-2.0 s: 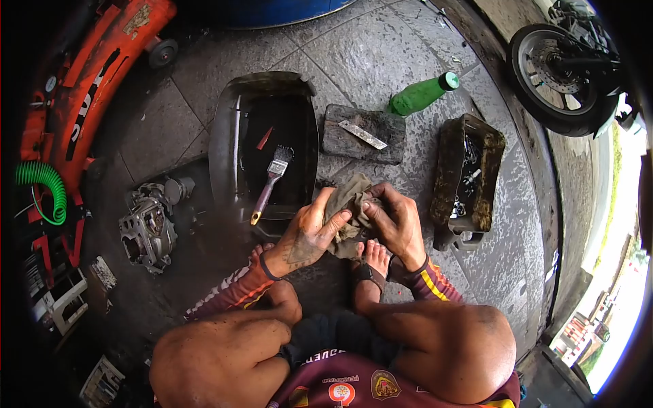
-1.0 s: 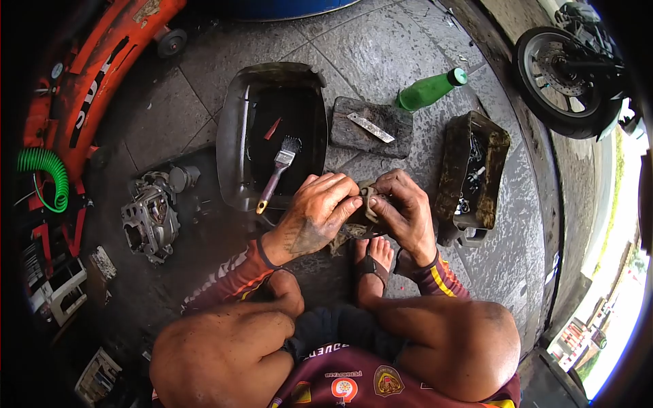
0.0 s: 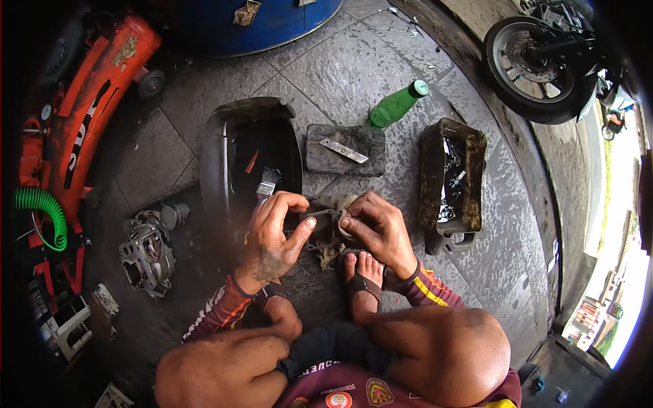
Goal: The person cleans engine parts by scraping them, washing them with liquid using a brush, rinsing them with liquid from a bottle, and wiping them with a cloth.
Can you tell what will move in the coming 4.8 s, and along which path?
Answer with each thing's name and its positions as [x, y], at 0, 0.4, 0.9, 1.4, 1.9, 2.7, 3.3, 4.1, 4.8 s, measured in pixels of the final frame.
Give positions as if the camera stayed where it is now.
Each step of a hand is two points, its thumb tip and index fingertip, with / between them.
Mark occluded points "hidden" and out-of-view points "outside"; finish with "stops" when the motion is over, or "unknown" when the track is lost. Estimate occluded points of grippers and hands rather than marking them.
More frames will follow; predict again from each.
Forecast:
dirty beige rag: [335, 226] [338, 223] [332, 233] [329, 223] [322, 239] [325, 230] [326, 232] [325, 238] [335, 236]
thin metal gasket: [320, 214] [308, 222] [315, 219] [277, 213] [315, 217] [306, 216] [321, 228] [323, 221] hidden
left hand: [313, 214]/[305, 211] [295, 208]/[286, 214] [304, 203]/[300, 209] [263, 189]/[269, 202] [307, 214]/[300, 219] [285, 208]/[295, 211] [321, 233]/[310, 232] [317, 222]/[312, 215] [314, 224]/[306, 224]
right hand: [344, 222]/[351, 216] [364, 214]/[370, 210] [332, 211]/[338, 208] [349, 219]/[356, 216] [312, 231]/[323, 218] [319, 224]/[320, 215] [334, 231]/[342, 224] [326, 226]/[329, 218] [333, 226]/[332, 221]

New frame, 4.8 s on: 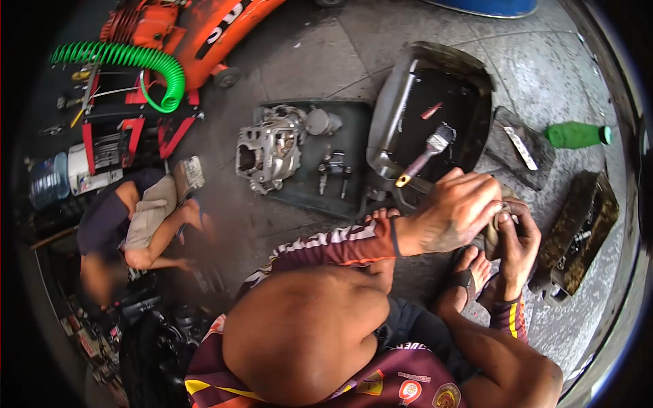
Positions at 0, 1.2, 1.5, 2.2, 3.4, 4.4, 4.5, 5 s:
dirty beige rag: [496, 226] [470, 221] [472, 220] [465, 223] [486, 207] [472, 237] [473, 235] [491, 241]
thin metal gasket: hidden [489, 189] [489, 196] [484, 199] [496, 198] [478, 221] [475, 191] [323, 154]
left hand: [497, 206]/[491, 202] [469, 159]/[472, 165] [479, 176]/[480, 154] [477, 179]/[472, 186] [482, 172]/[487, 181] [481, 205]/[476, 203] [461, 168]/[462, 171] [303, 145]/[311, 151]
right hand: [500, 216]/[500, 211] [510, 202]/[509, 195] [503, 207]/[504, 207] [484, 210]/[485, 210] [529, 205]/[534, 199] [480, 225]/[486, 224] [487, 223]/[491, 223] [537, 237]/[521, 249]

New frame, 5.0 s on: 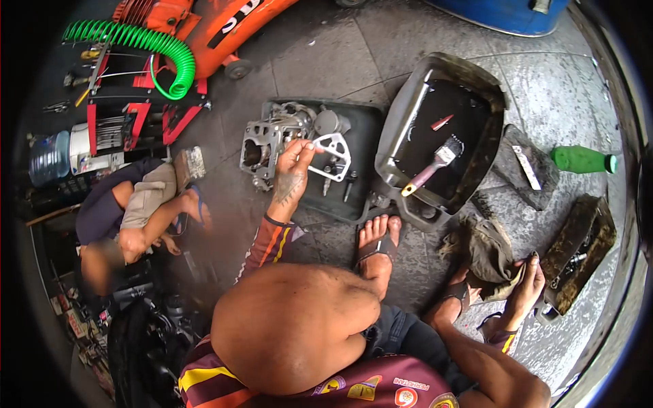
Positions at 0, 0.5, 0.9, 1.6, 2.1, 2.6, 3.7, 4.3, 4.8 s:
dirty beige rag: [488, 255] [488, 254] [489, 254] [436, 240] [480, 248] stops
thin metal gasket: [331, 156] [296, 199] [308, 186] [308, 186] [308, 186] [308, 186] [308, 186] [308, 186] hidden
silver metal cover plate: hidden hidden hidden hidden [577, 272] [577, 272] [437, 112] [379, 131] [422, 149]
purple-handled paintbrush: [434, 166] [434, 166] [434, 166] [434, 166] [434, 166] [434, 166] [434, 166] [450, 138] [469, 135]
left hand: [312, 146]/[319, 152] [282, 189]/[290, 195] [336, 205]/[339, 220] [495, 244]/[496, 247] [483, 245]/[474, 243] [534, 254]/[515, 230] [408, 90]/[460, 84] [344, 112]/[389, 107] [395, 121]/[439, 126]
right hand: [535, 256]/[518, 267] [533, 254]/[519, 262] [538, 250]/[518, 257] [515, 271]/[500, 248] [591, 273]/[595, 263] [593, 232]/[601, 229] [505, 180]/[501, 158] [456, 132]/[458, 122] [450, 135]/[447, 128]

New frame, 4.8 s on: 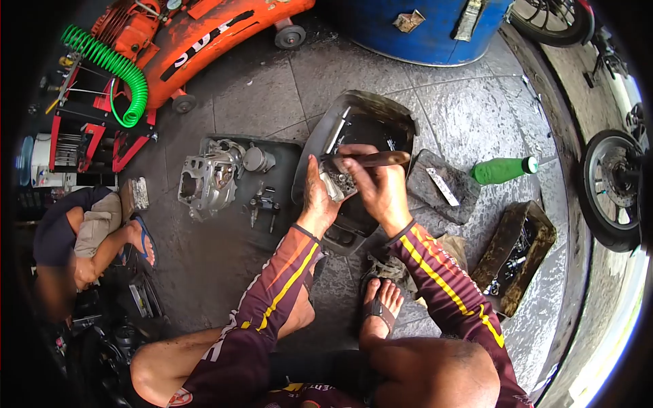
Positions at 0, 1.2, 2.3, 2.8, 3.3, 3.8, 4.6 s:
silver metal cover plate: [338, 180] [338, 184] [333, 190] [326, 176] [333, 176] [321, 162] [331, 161]
purple-handled paintbrush: [365, 160] [366, 151] [352, 182] [354, 173] [369, 157] [360, 219] [360, 219]
left hand: [308, 155]/[349, 157] [314, 162]/[349, 154] [326, 151]/[355, 177] [318, 141]/[347, 161] [309, 148]/[339, 149] [318, 138]/[329, 137] [319, 126]/[350, 143]
right hand: [348, 161]/[346, 156] [358, 155]/[358, 152] [355, 182]/[352, 177] [365, 179]/[363, 172] [354, 160]/[352, 156] [364, 213]/[347, 193] [424, 253]/[426, 247]

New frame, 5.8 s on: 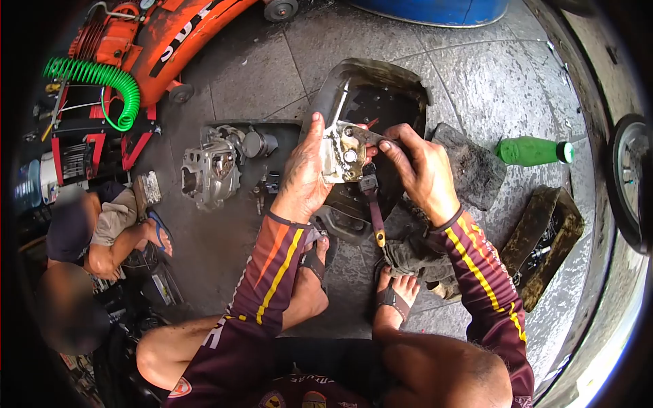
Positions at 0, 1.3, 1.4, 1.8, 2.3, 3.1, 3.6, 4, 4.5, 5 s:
silver metal cover plate: [342, 153] [341, 160] [337, 158] [319, 144] [331, 153] [338, 154] [345, 153] [342, 168] [343, 168] [360, 175]
flat metal scraper blade: [367, 137] [371, 166] [374, 167] [434, 217] [486, 241] [482, 234] stops
wooden wire brush: [413, 209] [413, 209] [413, 209] [413, 209] [413, 209] [427, 213] [437, 182] [368, 172] [362, 153] [366, 130]
left hand: [308, 113]/[359, 126] [320, 122]/[353, 131] [333, 129]/[350, 132] [334, 145]/[336, 132] [341, 136]/[345, 127] [342, 140]/[350, 129] [354, 145]/[353, 121] [308, 132]/[366, 128] [308, 136]/[366, 132] [321, 146]/[372, 141]
right hand: [388, 145]/[392, 140] [398, 168]/[399, 177] [402, 171]/[404, 178] [450, 227]/[452, 220] [483, 255]/[491, 245] [442, 241]/[452, 233] [451, 228]/[449, 211] [379, 216]/[394, 178] [382, 212]/[385, 171] [384, 184]/[384, 145]

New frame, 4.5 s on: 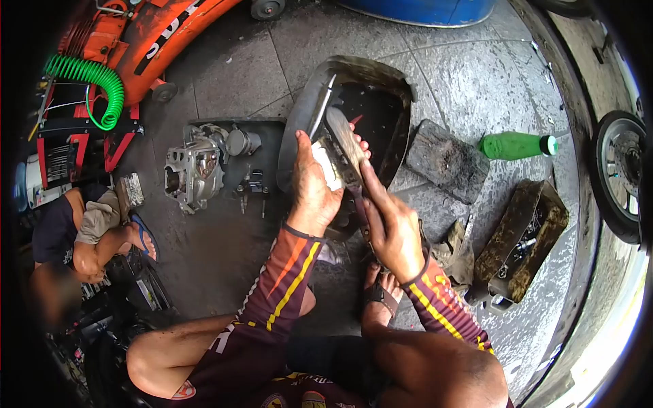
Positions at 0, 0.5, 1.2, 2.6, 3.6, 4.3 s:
silver metal cover plate: [329, 163] [346, 171] [323, 155] [334, 163] [317, 156] [332, 162]
wooden wire brush: [349, 148] [352, 126] [341, 157] [345, 132] [339, 161] [343, 129]
left hand: [294, 132]/[351, 127] [307, 142]/[357, 137] [289, 125]/[342, 122] [297, 132]/[338, 128] [273, 124]/[336, 123] [296, 135]/[331, 129]
right hand: [369, 206]/[372, 165] [370, 179]/[370, 140] [362, 212]/[358, 171] [364, 186]/[362, 146] [357, 209]/[356, 171] [358, 185]/[360, 146]

